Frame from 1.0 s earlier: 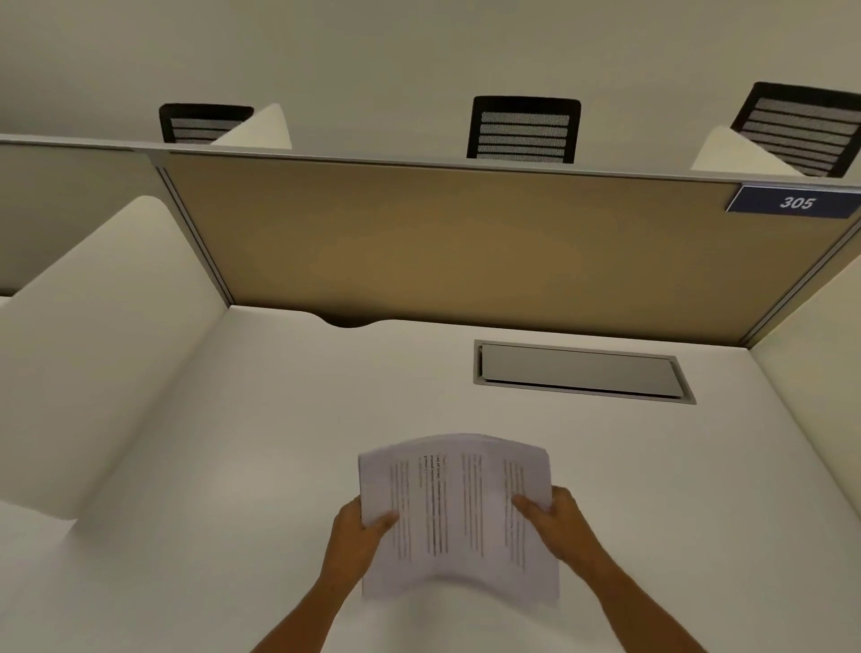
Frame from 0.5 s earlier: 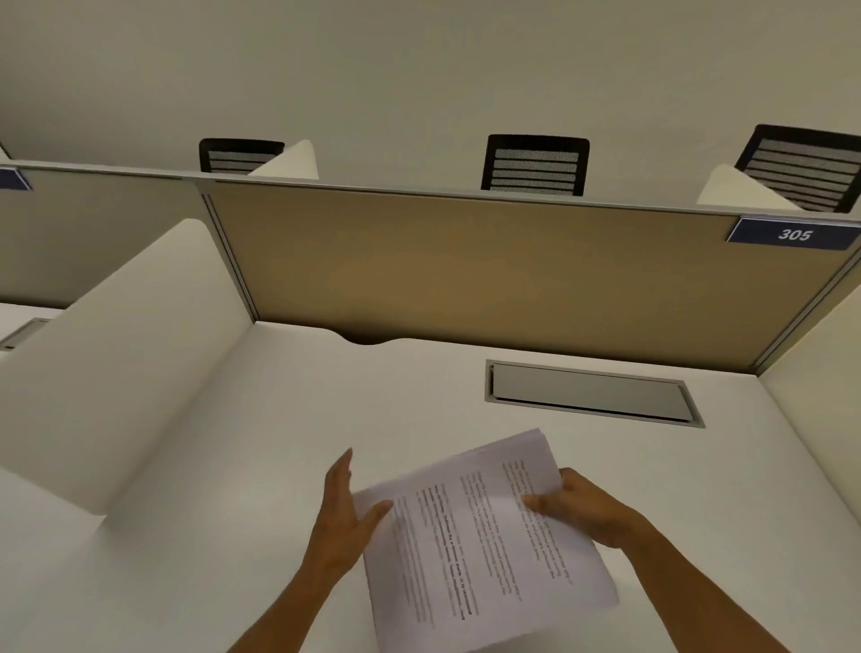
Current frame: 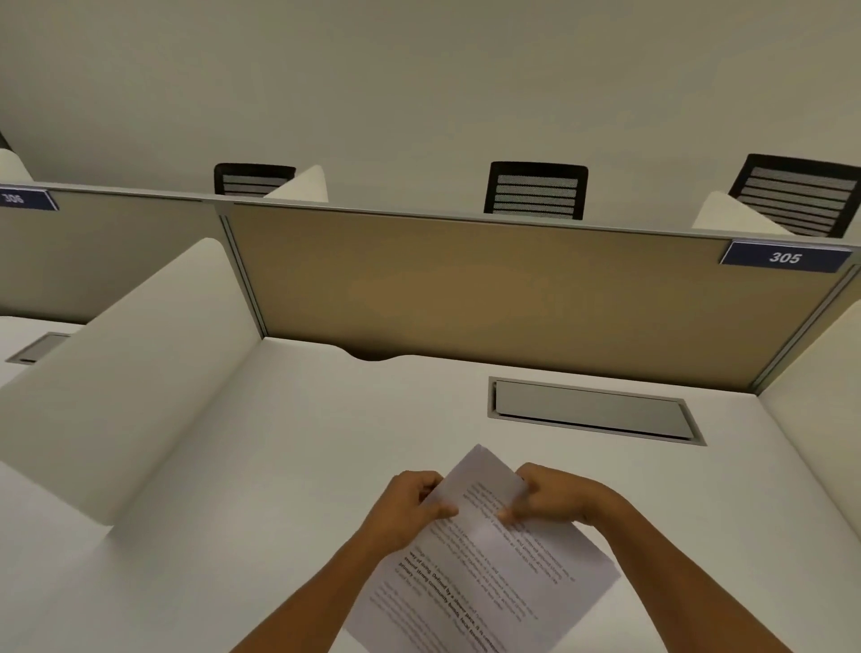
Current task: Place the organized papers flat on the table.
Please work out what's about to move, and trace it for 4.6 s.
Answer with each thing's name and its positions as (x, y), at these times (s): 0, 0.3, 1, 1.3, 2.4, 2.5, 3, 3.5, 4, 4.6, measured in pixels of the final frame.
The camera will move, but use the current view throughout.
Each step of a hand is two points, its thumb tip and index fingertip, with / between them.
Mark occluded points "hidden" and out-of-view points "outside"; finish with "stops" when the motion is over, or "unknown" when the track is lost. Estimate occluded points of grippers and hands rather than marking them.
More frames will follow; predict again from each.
stack of printed papers: (479, 568) (464, 530) (467, 529) (466, 529) (465, 520) (463, 523) (467, 519) (470, 522) (474, 524) (476, 526)
left hand: (457, 505)/(455, 501) (425, 482)/(430, 476) (427, 490)/(422, 474) (429, 490)/(418, 470) (423, 484)/(424, 480) (426, 490)/(428, 490) (438, 489)/(433, 478) (441, 490)/(436, 476) (444, 477)/(441, 483) (450, 488)/(448, 479)
right hand: (492, 510)/(486, 508) (540, 487)/(522, 480) (512, 505)/(499, 500) (506, 506)/(496, 494) (503, 498)/(493, 486) (500, 505)/(490, 488) (499, 497)/(489, 476) (500, 505)/(491, 486) (509, 498)/(498, 486) (509, 494)/(501, 482)

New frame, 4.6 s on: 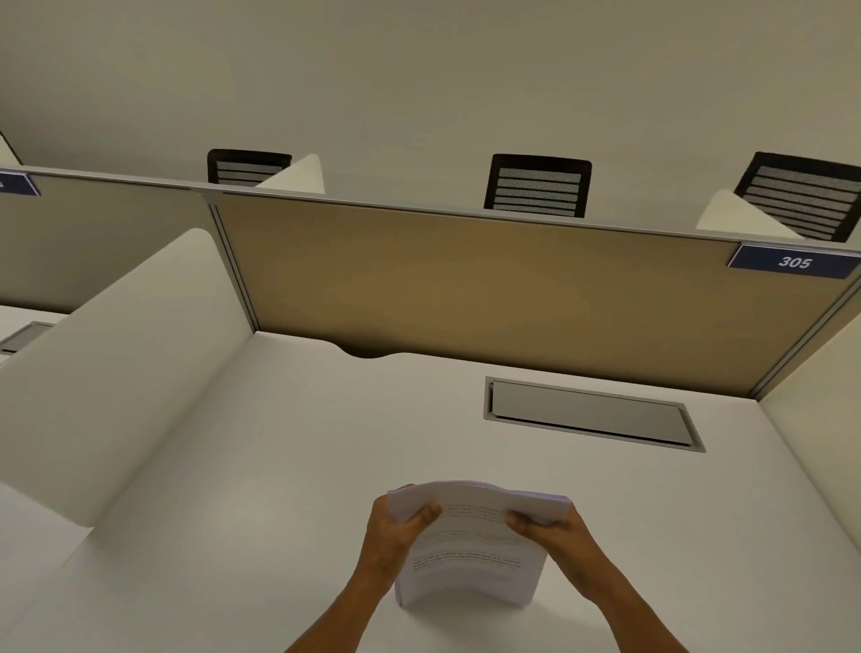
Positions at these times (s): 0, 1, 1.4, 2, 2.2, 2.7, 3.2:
stack of printed papers: (470, 543) (471, 553) (464, 542) (425, 570) (408, 563) (325, 499) (268, 421)
left hand: (443, 503)/(441, 492) (444, 547)/(434, 527) (432, 551)/(428, 540) (384, 555)/(363, 516) (364, 546)/(355, 512) (276, 476)/(270, 451) (230, 408)/(230, 397)
right hand: (505, 510)/(496, 495) (494, 559)/(495, 537) (498, 548)/(493, 547) (470, 556)/(497, 512) (453, 546)/(473, 506) (367, 480)/(392, 450) (307, 417)/(304, 421)

